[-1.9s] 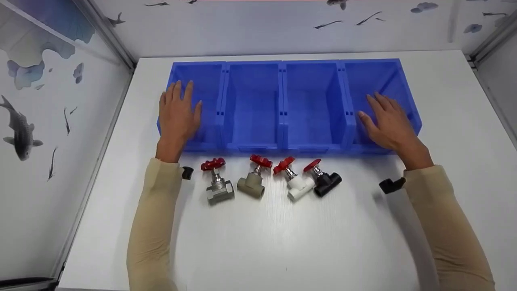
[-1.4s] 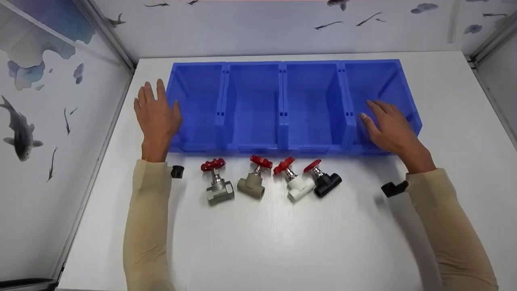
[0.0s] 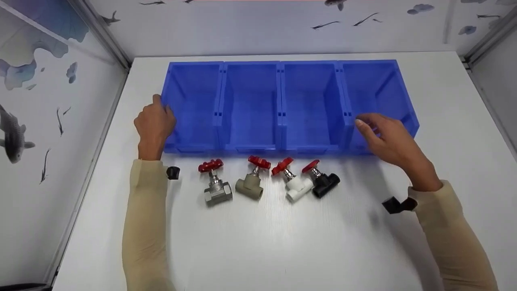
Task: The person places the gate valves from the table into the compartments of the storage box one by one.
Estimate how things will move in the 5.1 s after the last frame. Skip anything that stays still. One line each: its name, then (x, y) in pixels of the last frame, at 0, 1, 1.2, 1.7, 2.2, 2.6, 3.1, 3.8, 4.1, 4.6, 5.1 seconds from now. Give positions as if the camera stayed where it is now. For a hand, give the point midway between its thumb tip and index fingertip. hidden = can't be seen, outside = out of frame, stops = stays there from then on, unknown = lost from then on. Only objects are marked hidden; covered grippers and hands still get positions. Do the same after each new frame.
right hand: (358, 123) (335, 155) (329, 160) (324, 165) (321, 170) (320, 171) (317, 177) stops

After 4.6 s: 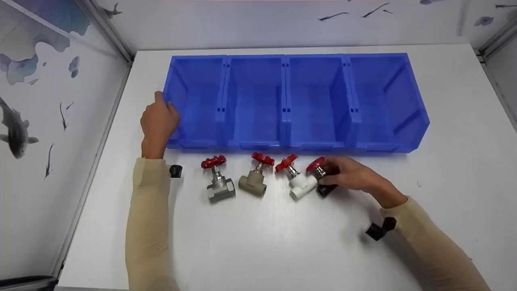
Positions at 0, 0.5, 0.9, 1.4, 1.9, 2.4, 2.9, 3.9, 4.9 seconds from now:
black gate valve with red handwheel: (325, 177) (325, 175) (325, 175) (326, 168) (330, 160) (336, 157) (339, 152) (355, 141) (368, 131)
right hand: (323, 178) (320, 175) (320, 176) (321, 168) (326, 159) (330, 155) (335, 151) (350, 140) (364, 129)

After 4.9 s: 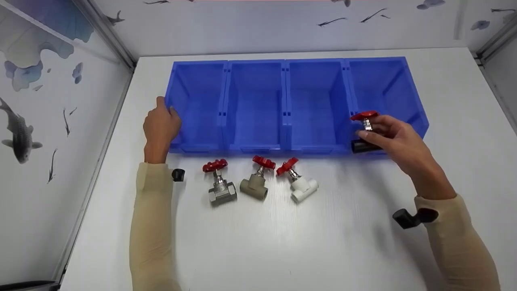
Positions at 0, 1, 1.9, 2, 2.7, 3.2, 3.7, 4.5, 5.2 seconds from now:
black gate valve with red handwheel: (368, 133) (377, 125) (377, 121) (377, 120) (375, 118) (373, 119) (371, 119) stops
right hand: (364, 131) (374, 122) (373, 117) (373, 117) (370, 115) (369, 115) stops

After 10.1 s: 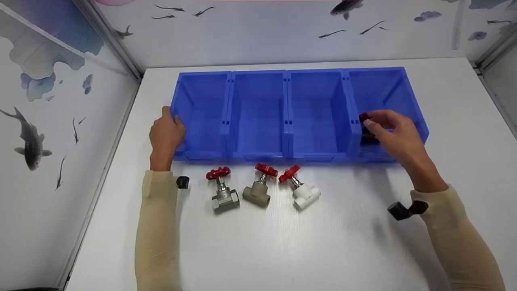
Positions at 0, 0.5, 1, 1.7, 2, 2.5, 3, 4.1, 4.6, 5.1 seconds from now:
right hand: (369, 121) (360, 127) (346, 141) (326, 158) (319, 166) (312, 172) (308, 175) (301, 181) (298, 185) (296, 188)

